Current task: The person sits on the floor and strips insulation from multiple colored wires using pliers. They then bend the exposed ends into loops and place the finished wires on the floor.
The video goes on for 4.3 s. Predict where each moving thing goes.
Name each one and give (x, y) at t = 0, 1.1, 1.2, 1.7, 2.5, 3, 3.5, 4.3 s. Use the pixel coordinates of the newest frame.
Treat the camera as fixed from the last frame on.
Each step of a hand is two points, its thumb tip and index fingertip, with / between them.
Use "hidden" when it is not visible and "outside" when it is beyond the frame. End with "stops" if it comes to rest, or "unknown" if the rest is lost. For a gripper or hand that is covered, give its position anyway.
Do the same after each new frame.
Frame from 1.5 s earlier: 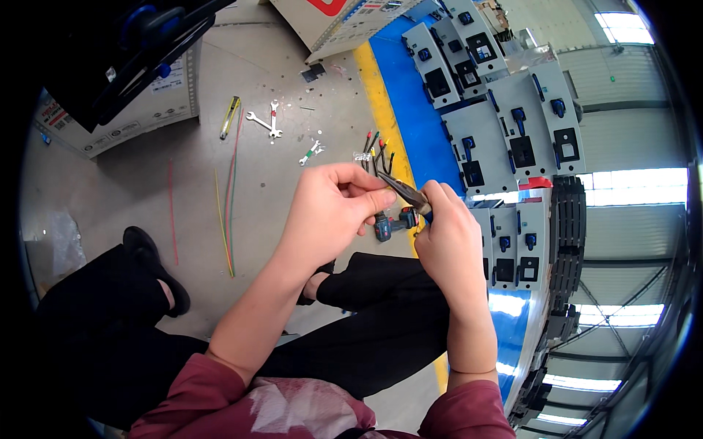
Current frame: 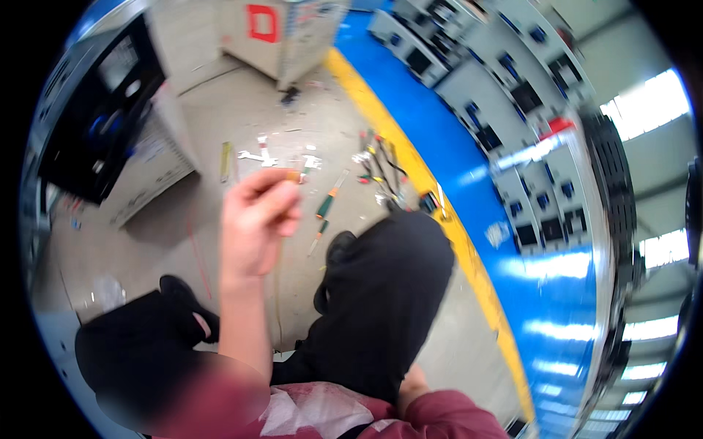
diagonal cutters with bright blue handles: hidden (516, 207) (514, 174) (290, 183) (299, 182) (307, 178) (292, 199) (425, 261)
long yellow wire: (278, 294) (223, 313) (216, 300) (217, 295) (244, 168) (253, 164) (254, 150) (245, 265)
left hand: (287, 186)/(294, 174) (194, 194)/(206, 183) (181, 190)/(193, 180) (207, 190)/(213, 182) (240, 175)/(236, 176) (249, 170)/(238, 166) (252, 152)/(245, 148) (208, 154)/(218, 137)
right hand: (365, 309)/(369, 301) (509, 203)/(493, 192) (493, 170)/(475, 146) (288, 203)/(285, 144) (293, 205)/(289, 150) (295, 195)/(299, 160) (282, 215)/(281, 195) (414, 266)/(420, 277)

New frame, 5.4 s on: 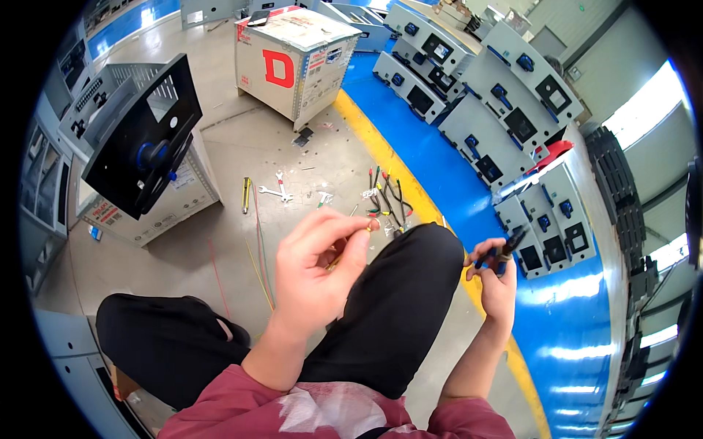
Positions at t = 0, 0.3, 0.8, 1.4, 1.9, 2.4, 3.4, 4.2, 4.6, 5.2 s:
needle-nose pliers with dark blue handles: (505, 250) (429, 229) (430, 232) (438, 236) (425, 227) (427, 226) (442, 233) (424, 210) (424, 220) (442, 251)
long yellow wire: (333, 263) (261, 305) (255, 296) (263, 302) (369, 215) (371, 221) (351, 283) (364, 217) (363, 218) (262, 264)
left hand: (362, 238)/(372, 224) (366, 247)/(371, 231) (362, 246)/(362, 230) (369, 252)/(370, 239) (357, 227)/(369, 218) (359, 232)/(373, 221) (376, 264)/(383, 253) (354, 229)/(363, 217) (354, 227)/(365, 217) (367, 253)/(375, 240)
right hand: (483, 274)/(483, 250) (442, 242)/(426, 218) (436, 240)/(421, 218) (434, 235)/(432, 221) (430, 237)/(414, 214) (433, 235)/(414, 215) (420, 216)/(430, 209) (429, 228)/(394, 206) (427, 235)/(392, 213) (452, 267)/(411, 261)

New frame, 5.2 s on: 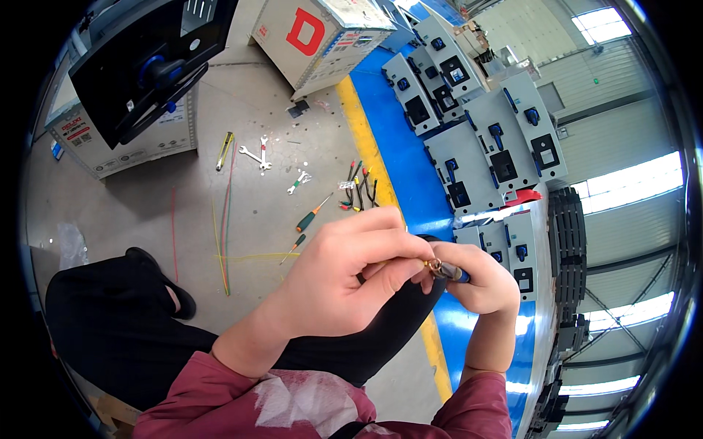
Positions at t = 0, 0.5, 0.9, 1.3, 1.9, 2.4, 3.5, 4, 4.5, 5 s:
needle-nose pliers with dark blue handles: (449, 271) (453, 273) (451, 224) (432, 220) (444, 244) (437, 229) (414, 219) (403, 195) (386, 204) (397, 186)
long yellow wire: (283, 255) (284, 261) (401, 210) (406, 214) (278, 255) (272, 286) hidden hidden (248, 214) (161, 216)
left hand: (413, 266)/(428, 257) (414, 269)/(422, 266) (393, 216)/(398, 210) (396, 223)/(400, 217) (402, 251)/(404, 243) (390, 226)/(398, 213) (378, 208)/(381, 202) (315, 177)/(320, 177) (327, 193)/(333, 190) (248, 215)/(242, 204)
right hand: (451, 287)/(422, 274) (454, 279)/(437, 265) (446, 249)/(428, 226) (438, 231)/(424, 205) (455, 247)/(440, 232) (441, 243)/(424, 220) (432, 240)/(424, 223) (397, 229)/(388, 209) (388, 228)/(385, 214) (399, 212)/(396, 199)

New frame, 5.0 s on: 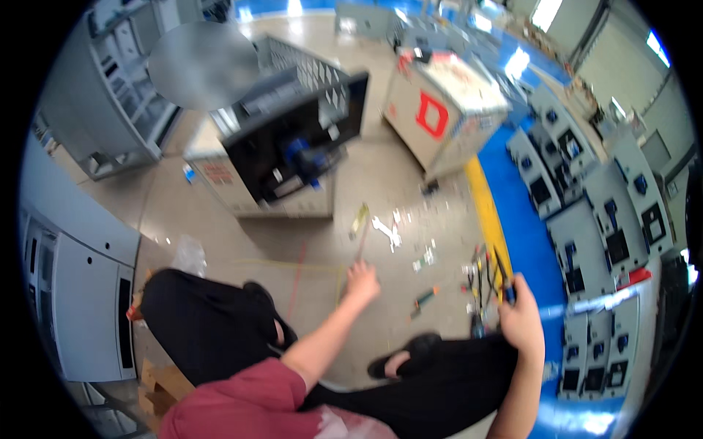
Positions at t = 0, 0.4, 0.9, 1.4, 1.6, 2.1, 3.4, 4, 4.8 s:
needle-nose pliers with dark blue handles: (506, 281) (518, 287) (595, 308) (488, 369) (460, 379) (415, 390) hidden hidden hidden
diagonal cutters with bright blue handles: hidden hidden hidden hidden hidden (426, 407) (496, 214) (434, 197) (424, 247)
long yellow wire: (288, 263) (304, 273) stops
short yellow wire: (337, 285) (337, 285) (330, 292) (347, 325) (363, 335) (325, 259) (351, 278) (306, 261) (298, 271)
left hand: (371, 284)/(368, 272) (345, 311)/(334, 306) (330, 300)/(325, 300) (341, 315)/(342, 314) (348, 317)/(352, 318) (336, 265)/(337, 268) (413, 238)/(424, 243) (339, 227)/(340, 214) (356, 260)/(347, 245)
right hand: (505, 305)/(505, 292) (517, 310)/(516, 296) (575, 320)/(584, 301) (424, 388)/(429, 385) (409, 395)/(417, 393) (413, 410)/(427, 415) (473, 210)/(466, 207) (409, 225)/(408, 190) (422, 266)/(410, 205)

